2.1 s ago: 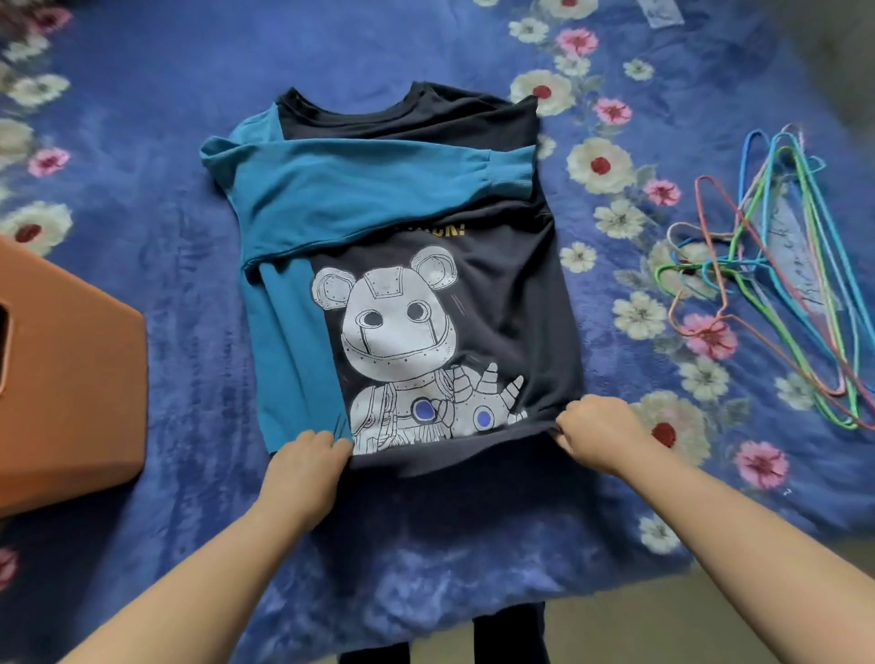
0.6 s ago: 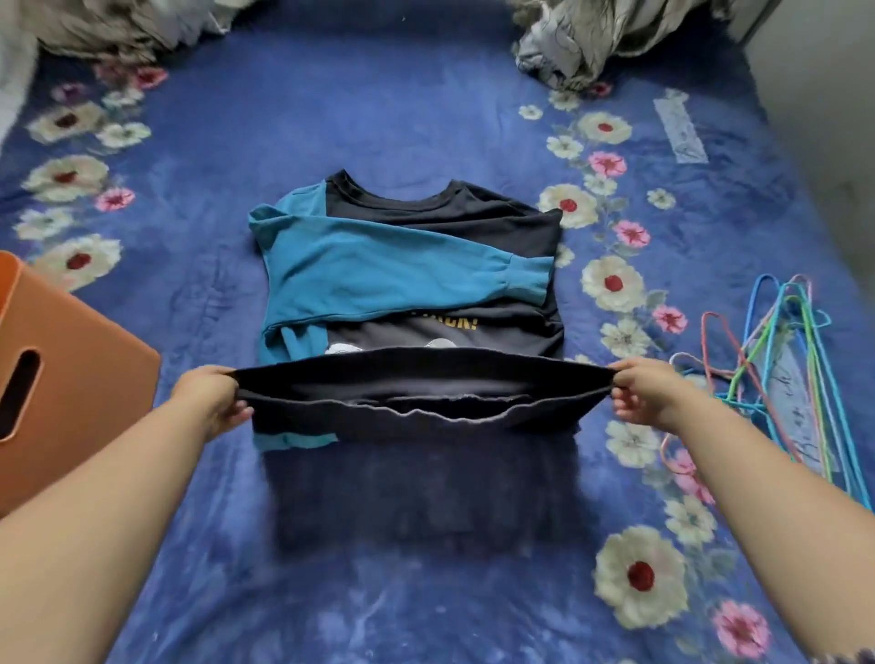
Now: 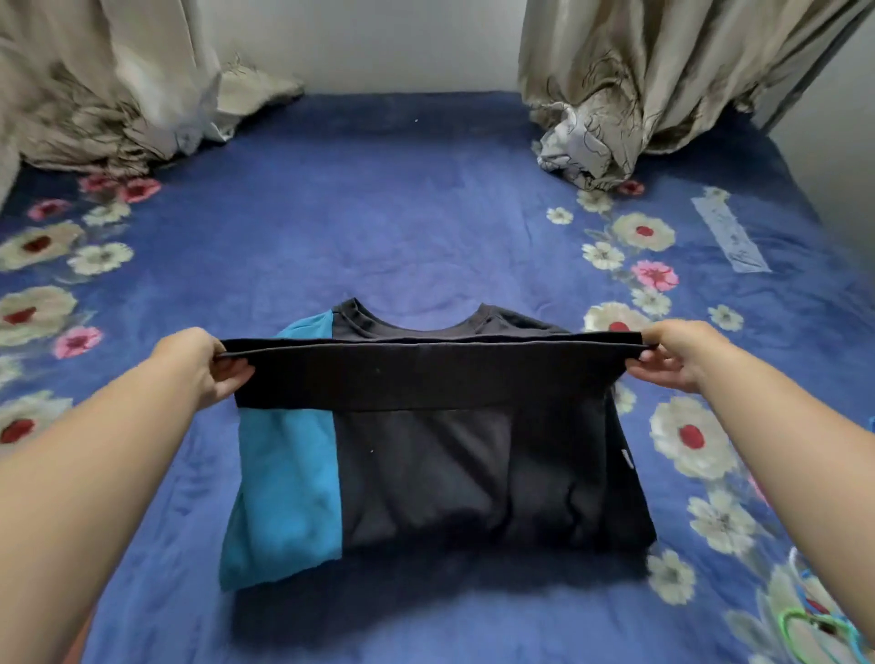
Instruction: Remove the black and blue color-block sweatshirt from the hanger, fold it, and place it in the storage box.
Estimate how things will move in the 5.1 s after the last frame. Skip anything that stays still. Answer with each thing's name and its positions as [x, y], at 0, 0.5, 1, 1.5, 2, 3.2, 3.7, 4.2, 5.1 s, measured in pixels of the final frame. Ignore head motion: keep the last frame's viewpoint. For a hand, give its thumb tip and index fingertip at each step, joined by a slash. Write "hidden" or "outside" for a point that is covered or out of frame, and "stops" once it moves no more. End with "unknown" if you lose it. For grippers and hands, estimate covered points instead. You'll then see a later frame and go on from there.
black and blue sweatshirt: [431, 445] [435, 407] [431, 414] [449, 514] outside outside outside outside outside
left hand: [223, 358]/[229, 353] [288, 291]/[273, 281] [313, 411]/[249, 421] [280, 496]/[250, 501] outside [654, 488]/[641, 506] [646, 588]/[710, 591] [625, 550]/[652, 537] [198, 645]/[243, 629]
right hand: [641, 345]/[636, 343] [588, 298]/[589, 288] [562, 406]/[618, 405] [651, 474]/[658, 486] outside outside outside outside outside

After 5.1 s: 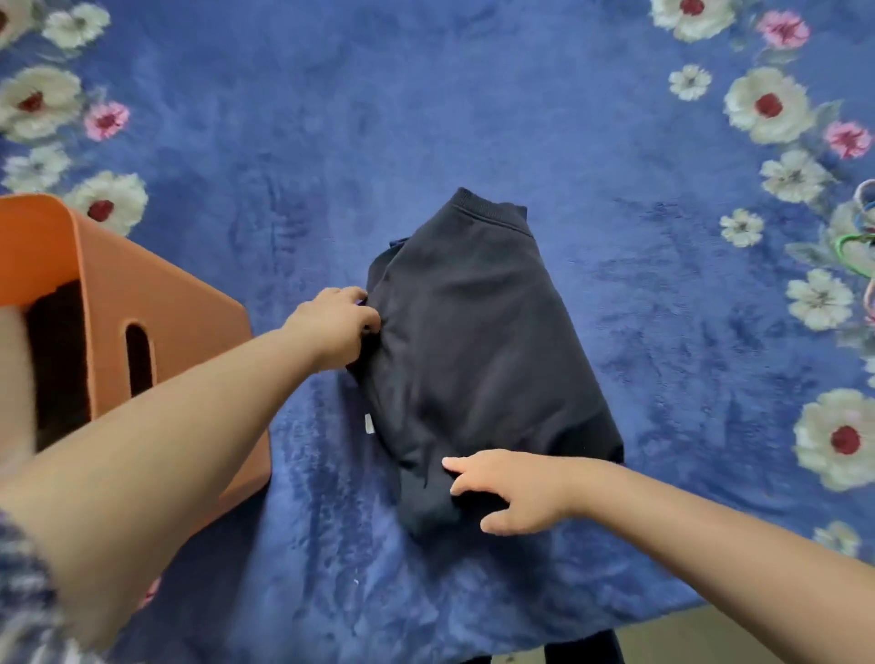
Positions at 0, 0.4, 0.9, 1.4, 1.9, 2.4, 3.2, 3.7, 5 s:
black and blue sweatshirt: [479, 363] [461, 358] [462, 356] [487, 363] [493, 336] [521, 334] hidden outside outside
left hand: [351, 328]/[379, 323] [365, 308]/[376, 294] [367, 306]/[372, 289] [456, 310]/[438, 295] [404, 305]/[394, 306] [425, 322]/[436, 319] outside outside [32, 509]/[34, 377]
right hand: [482, 511]/[451, 488] [480, 303]/[478, 257] [456, 284]/[463, 244] [529, 355]/[547, 333] [540, 299]/[635, 267] [583, 354]/[589, 324] outside/[7, 132] outside/[17, 417] [13, 357]/[88, 284]

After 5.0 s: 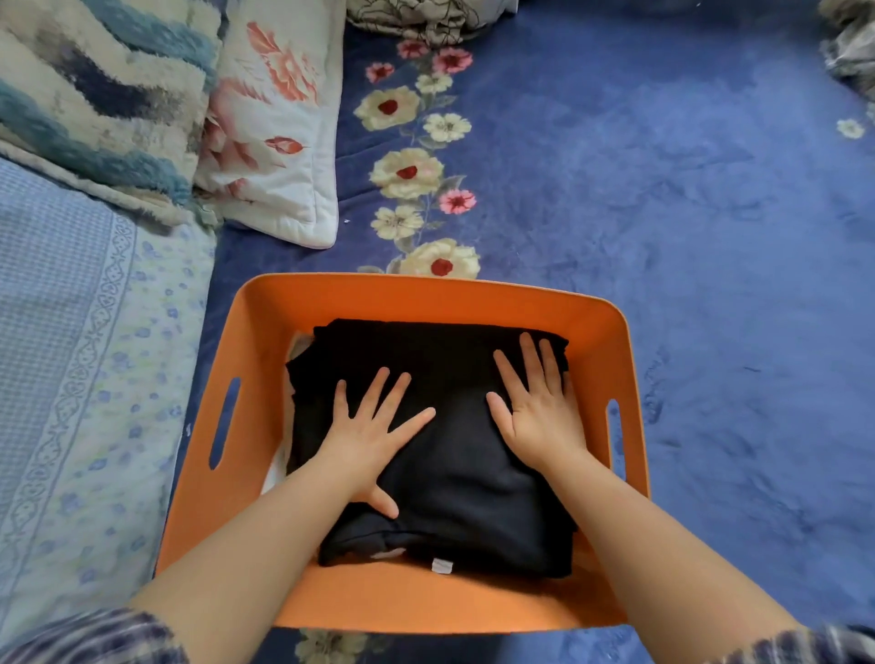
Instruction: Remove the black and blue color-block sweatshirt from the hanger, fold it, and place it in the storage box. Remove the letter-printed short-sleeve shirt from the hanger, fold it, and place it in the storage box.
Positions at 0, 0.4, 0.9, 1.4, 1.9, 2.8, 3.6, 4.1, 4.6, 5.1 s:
black and blue sweatshirt: [444, 445] [466, 459] [466, 459] [466, 459] [466, 459] hidden hidden hidden hidden hidden
left hand: [400, 504]/[430, 397] [420, 468]/[428, 380] [399, 457]/[417, 353] [469, 407]/[493, 337] unknown
right hand: [495, 394]/[498, 342] [469, 413]/[500, 370] [479, 543]/[479, 423] [576, 486]/[566, 433] unknown

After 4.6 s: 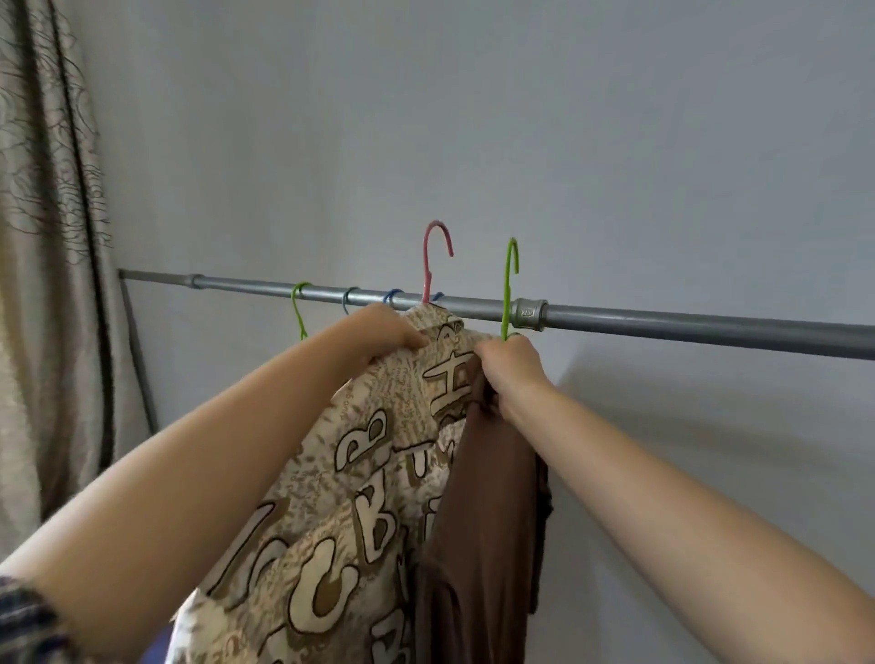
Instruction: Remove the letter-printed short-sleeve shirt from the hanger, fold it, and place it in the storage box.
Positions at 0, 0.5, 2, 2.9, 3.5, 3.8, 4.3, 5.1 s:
letter-printed short-sleeve shirt: [349, 527] outside hidden hidden hidden hidden hidden hidden
brown long-sleeve top: [485, 527] outside hidden hidden hidden hidden hidden hidden
pink clothes hanger: [427, 288] [34, 473] hidden hidden hidden hidden hidden outside
green clothes hanger: [506, 322] [372, 448] hidden hidden hidden hidden hidden hidden
left hand: [426, 344]/[412, 345] [76, 575]/[52, 582] unknown
right hand: [477, 346]/[479, 342] [315, 452]/[329, 464] outside unknown

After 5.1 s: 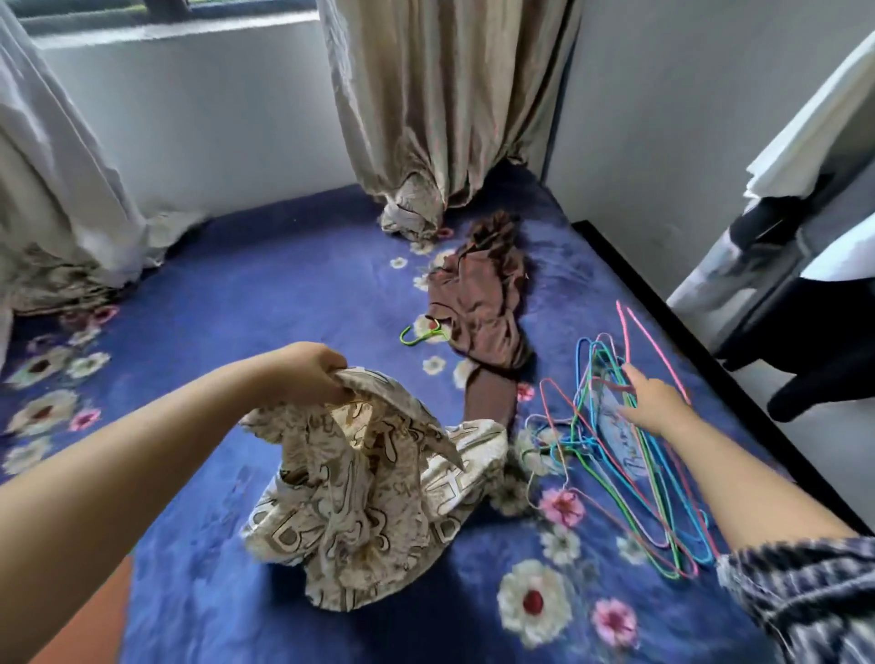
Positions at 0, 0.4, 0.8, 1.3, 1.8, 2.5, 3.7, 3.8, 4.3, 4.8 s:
letter-printed short-sleeve shirt: [369, 486] [348, 497] [287, 518] [261, 349] [392, 355] [188, 391] [128, 400] [155, 442] outside hidden
pink clothes hanger: [663, 397] [638, 440] stops
left hand: [352, 393]/[331, 390] [319, 388]/[300, 392] [166, 459]/[181, 432] [30, 280]/[83, 237] [330, 255]/[349, 228] outside outside outside outside unknown
right hand: [623, 405]/[625, 372] [489, 420]/[478, 401] [346, 372]/[354, 395] outside/[329, 28] outside [424, 190]/[420, 191] outside [345, 63]/[430, 4] [481, 289]/[493, 332] unknown

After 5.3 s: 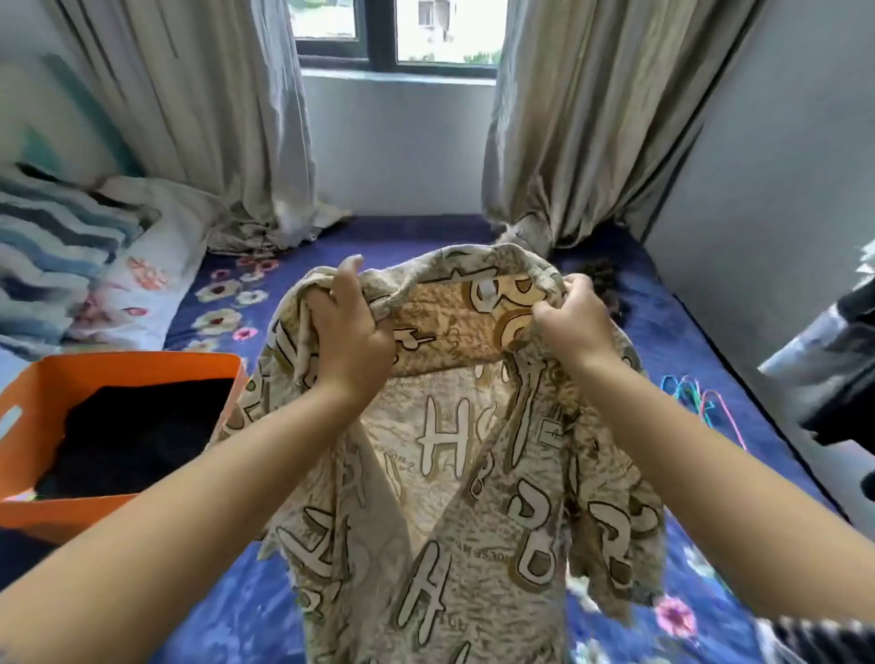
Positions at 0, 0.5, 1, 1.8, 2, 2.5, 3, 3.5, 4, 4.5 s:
letter-printed short-sleeve shirt: [458, 472] [445, 488] [432, 489] [426, 489] [430, 491] [418, 496] [429, 498] [430, 495] [425, 496] [422, 498]
left hand: [378, 309]/[355, 253] [403, 449]/[385, 434] [379, 534]/[339, 518] [351, 579]/[328, 569] [378, 615]/[356, 612] [375, 524]/[389, 523] [347, 628]/[354, 620] [376, 644]/[372, 595] [292, 637]/[298, 645] [331, 623]/[346, 602]
right hand: [543, 300]/[553, 283] [488, 444]/[490, 449] [488, 531]/[508, 520] [415, 589]/[448, 586] [430, 601]/[459, 585] [478, 621]/[472, 617] [455, 588]/[448, 591] [429, 573]/[426, 575] [453, 576]/[453, 585] [442, 575]/[448, 591]

